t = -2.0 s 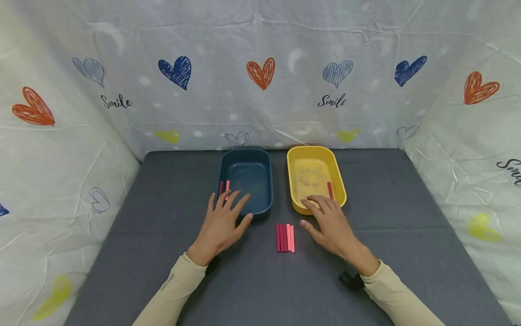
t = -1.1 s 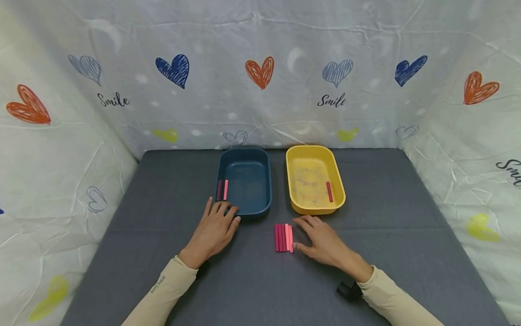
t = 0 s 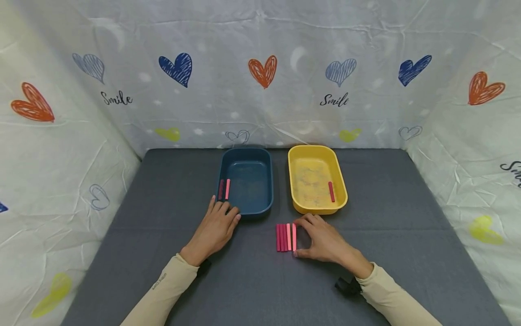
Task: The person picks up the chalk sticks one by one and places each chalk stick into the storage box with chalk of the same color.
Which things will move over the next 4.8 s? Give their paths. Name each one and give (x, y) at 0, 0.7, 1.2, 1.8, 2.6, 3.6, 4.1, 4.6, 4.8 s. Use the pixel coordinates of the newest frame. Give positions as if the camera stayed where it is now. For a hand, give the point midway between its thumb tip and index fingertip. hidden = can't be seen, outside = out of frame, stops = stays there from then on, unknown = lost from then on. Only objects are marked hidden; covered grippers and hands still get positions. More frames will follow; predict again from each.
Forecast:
light pink chalk stick: (294, 237) (288, 214) (271, 197) (248, 181) (234, 180) (233, 187) stops
right hand: (278, 235) (273, 214) (255, 197) (233, 181) (219, 179) (218, 185) (218, 180) (227, 179) (233, 180)

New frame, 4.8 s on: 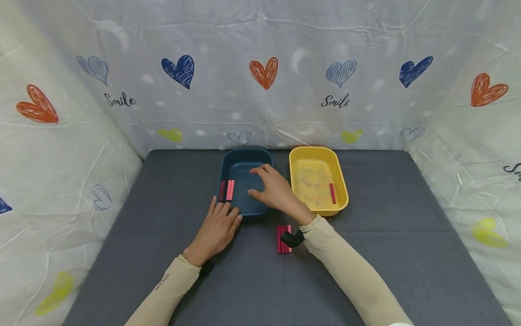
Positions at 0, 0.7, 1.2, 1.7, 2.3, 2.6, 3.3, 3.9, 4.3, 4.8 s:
light pink chalk stick: (290, 238) (290, 238) (290, 238) (290, 238) (290, 238) (290, 238) (289, 238) (288, 238) (288, 237) (285, 227)
right hand: (234, 181) (253, 195) (268, 203) (274, 220) (276, 233) (274, 234) (273, 236) (273, 236) (273, 235) (271, 225)

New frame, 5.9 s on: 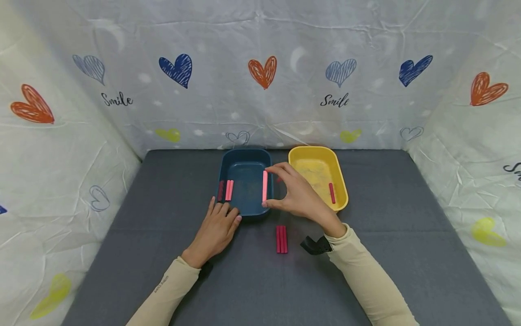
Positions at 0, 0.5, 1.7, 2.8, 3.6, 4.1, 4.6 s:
light pink chalk stick: (265, 187) (244, 180) (234, 184) (235, 189) stops
right hand: (249, 187) (229, 179) (219, 183) (219, 187) (227, 175) (235, 176) (250, 183)

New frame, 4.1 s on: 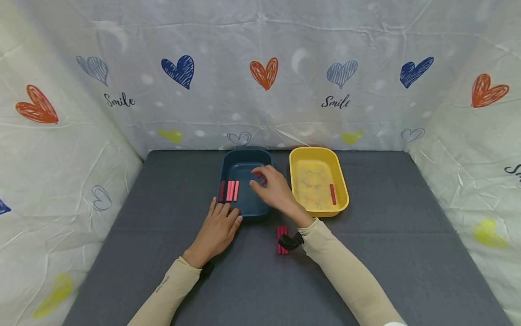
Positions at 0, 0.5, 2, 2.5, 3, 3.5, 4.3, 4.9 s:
left hand: (225, 215) (225, 215) (225, 215) (226, 215) (225, 216) (225, 216) (237, 212) (256, 227)
right hand: (236, 177) (251, 184) (299, 206) (308, 210) (310, 212) stops

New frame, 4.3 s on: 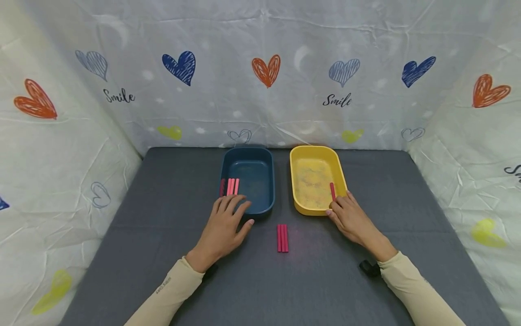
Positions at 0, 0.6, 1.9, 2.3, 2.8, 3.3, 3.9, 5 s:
dark pink chalk stick: (279, 238) (279, 238) (279, 238) (280, 237) (279, 238) (280, 239) (279, 233) (307, 198)
left hand: (237, 210) (257, 225) (264, 233) (264, 234) (264, 236) (264, 236) (265, 231) (291, 198)

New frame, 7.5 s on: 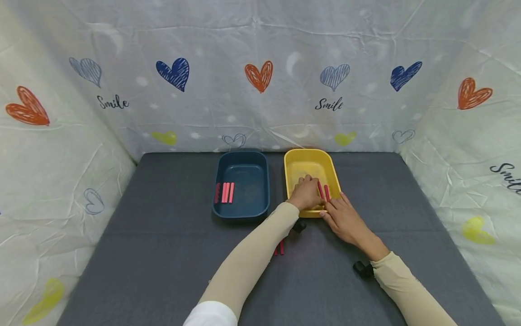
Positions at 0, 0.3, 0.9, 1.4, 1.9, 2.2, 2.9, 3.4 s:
left hand: (306, 191) (304, 193) (303, 188) (297, 187) (291, 192) (290, 198) (276, 217) (268, 228)

